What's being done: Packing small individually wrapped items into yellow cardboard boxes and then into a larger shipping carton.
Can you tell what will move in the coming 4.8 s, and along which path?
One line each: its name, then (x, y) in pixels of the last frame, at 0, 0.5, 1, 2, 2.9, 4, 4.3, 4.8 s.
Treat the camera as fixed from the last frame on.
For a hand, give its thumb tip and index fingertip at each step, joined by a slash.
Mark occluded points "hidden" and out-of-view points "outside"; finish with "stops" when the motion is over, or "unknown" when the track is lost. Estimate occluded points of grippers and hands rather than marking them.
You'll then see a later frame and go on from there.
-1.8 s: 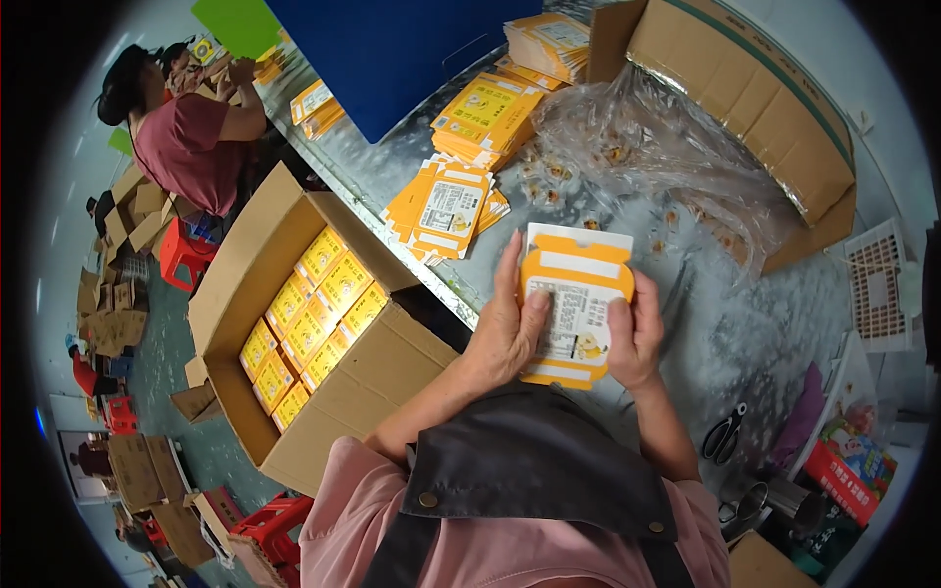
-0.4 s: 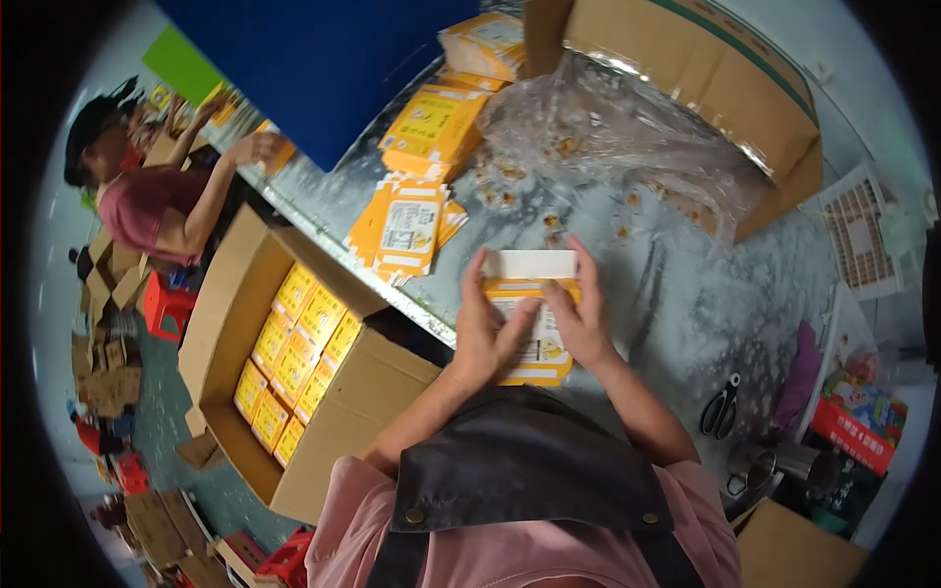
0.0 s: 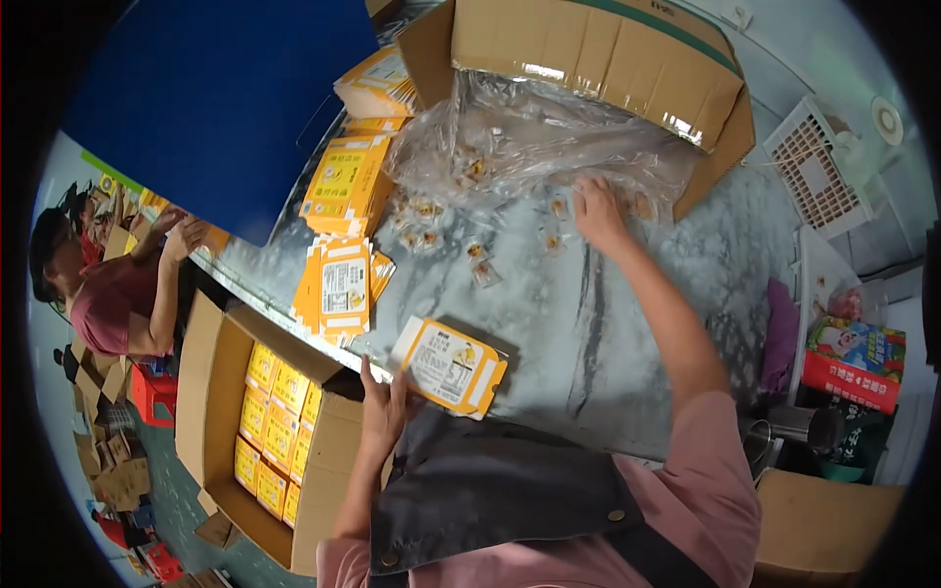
yellow cardboard box: (450, 367) (457, 379) (475, 370) (455, 373) (447, 379) (523, 357) (521, 361) (510, 361)
bunch of small clear-wrapped items: hidden hidden (515, 271) (518, 327) (518, 327) (588, 363) (588, 354) hidden
left hand: (401, 374)/(373, 356) (457, 420)/(466, 344) (476, 412)/(465, 330) (470, 414)/(428, 350) (466, 419)/(419, 357) (525, 398)/(537, 324) (525, 401)/(535, 328) unknown
right hand: (576, 192)/(583, 178) (560, 148)/(573, 137) (568, 257)/(563, 237) (600, 343)/(604, 313) (570, 352)/(576, 323) (569, 387)/(581, 331) (572, 380)/(582, 341) (569, 319)/(554, 290)

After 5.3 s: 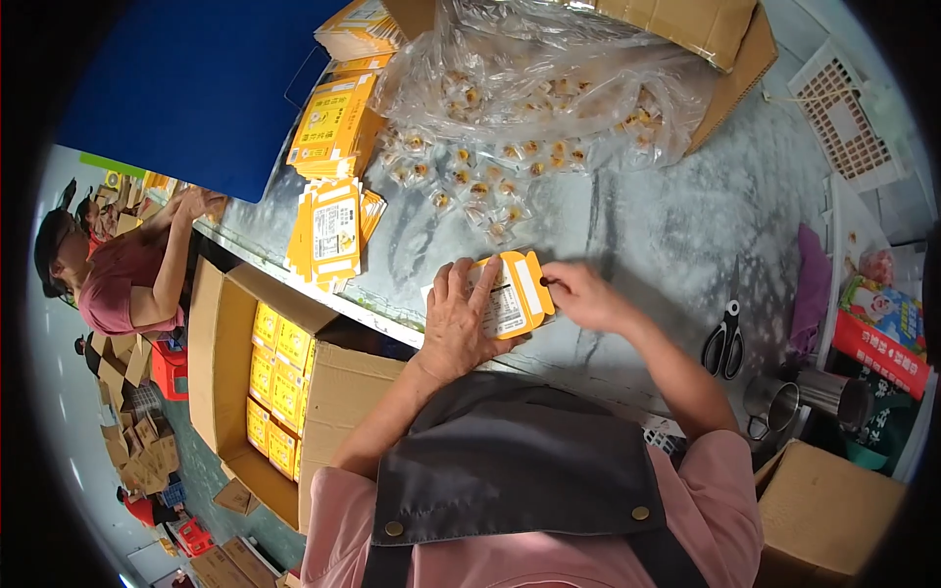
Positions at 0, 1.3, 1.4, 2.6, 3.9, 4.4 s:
yellow cardboard box: (500, 297) (495, 277) (497, 279) (492, 283) (533, 262) (527, 305)
bunch of small clear-wrapped items: hidden hidden hidden (558, 265) hidden (538, 293)
left hand: (516, 341)/(496, 260) (499, 325)/(496, 245) (500, 326)/(496, 245) (486, 329)/(490, 247) (534, 307)/(461, 241) (497, 346)/(443, 330)
right hand: (549, 287)/(540, 276) (581, 246)/(580, 226) (579, 243)/(579, 223) (570, 288)/(572, 243) (566, 285)/(601, 228) (566, 341)/(603, 282)

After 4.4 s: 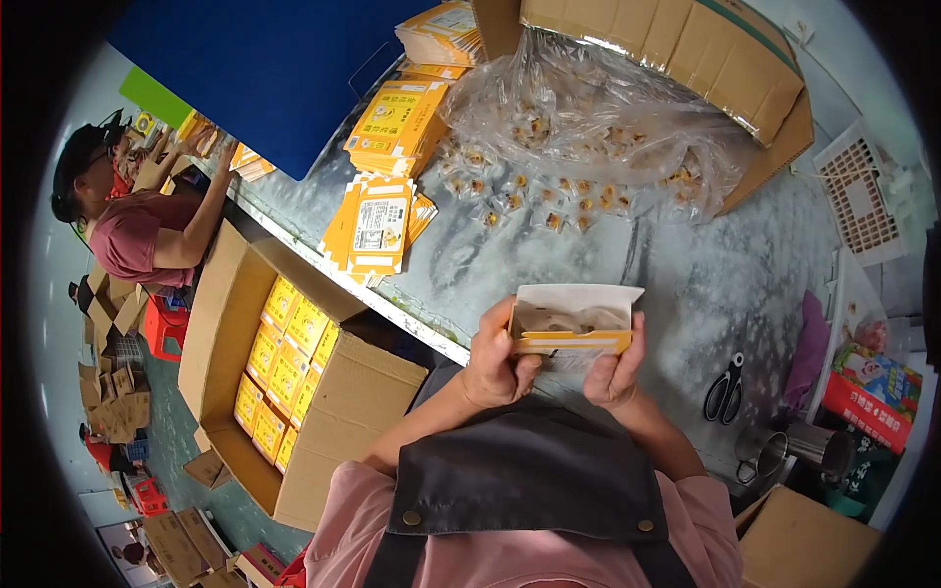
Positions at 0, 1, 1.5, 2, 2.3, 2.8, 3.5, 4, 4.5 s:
yellow cardboard box: (573, 328) (558, 335) (572, 361) (504, 387) (459, 334) (415, 328) (445, 341) (453, 342) (457, 344)
bunch of small clear-wrapped items: (573, 320) (589, 299) (595, 290) (585, 281) stops
small clear-wrapped item: hidden hidden hidden (646, 319) (646, 319) (640, 335) (661, 337) stops
small clear-wrapped item: hidden hidden hidden hidden hidden (601, 326) (589, 306) (606, 311) (618, 329)
left hand: (540, 362)/(507, 337) (532, 321)/(520, 275) (579, 317)/(564, 296) (502, 341)/(498, 322) (445, 299)/(451, 282) (382, 304)/(389, 278) (411, 315)/(417, 292) (421, 316)/(429, 294) (426, 316)/(435, 295)
right hand: (597, 367)/(639, 318) (604, 337)/(609, 294) (637, 358)/(600, 347) (560, 389)/(539, 381) (568, 361)/(603, 315) (616, 351)/(632, 322) (585, 314)/(594, 289) (615, 319)/(620, 286) (647, 306)/(649, 292)

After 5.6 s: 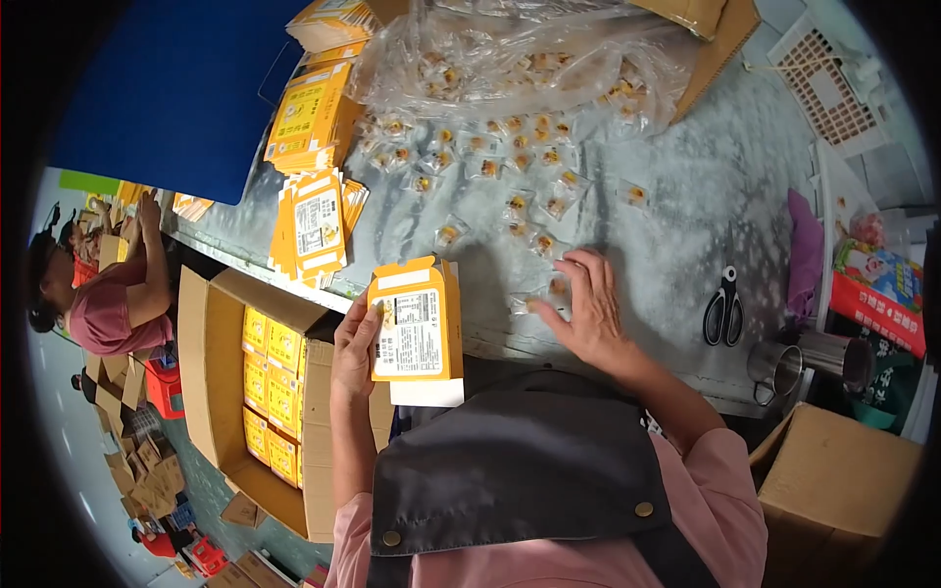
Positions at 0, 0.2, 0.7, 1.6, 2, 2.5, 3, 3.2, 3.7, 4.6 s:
yellow cardboard box: (415, 326) (404, 327) (407, 324) (389, 325) (404, 301) (435, 253) (472, 292) (467, 290) (458, 277) (516, 225)
bunch of small clear-wrapped items: (541, 223) (535, 225) (531, 270) (532, 294) (536, 273) (537, 270) (526, 261) (525, 256) (523, 236) hidden
left hand: (373, 311)/(378, 287) (362, 314)/(367, 290) (366, 311)/(372, 288) (345, 316)/(353, 295) (370, 273)/(375, 253) (456, 299)/(424, 209) (469, 342)/(479, 246) (466, 341)/(464, 243) (467, 323)/(447, 232) (535, 272)/(435, 209)
right hand: (544, 299)/(560, 259) (550, 235)/(545, 217) (529, 255)/(511, 234) (476, 241)/(466, 219) (538, 268)/(528, 220) (575, 331)/(590, 262) (523, 299)/(521, 262) (532, 292)/(531, 261) (546, 234)/(537, 213) (543, 249)/(575, 188)

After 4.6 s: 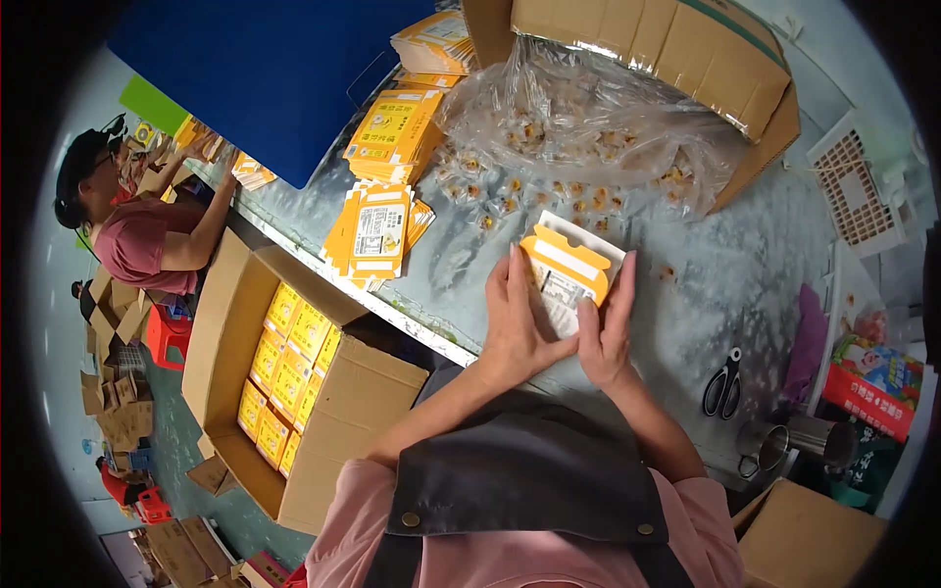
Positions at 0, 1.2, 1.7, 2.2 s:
yellow cardboard box: (568, 276) (528, 306) (484, 299) (440, 304)
left hand: (573, 320)/(505, 247) (508, 280)/(496, 288) (493, 316)/(449, 284) (446, 314)/(379, 282)
right hand: (585, 302)/(623, 255) (559, 269)/(555, 279) (519, 287)/(522, 258) (469, 302)/(496, 242)

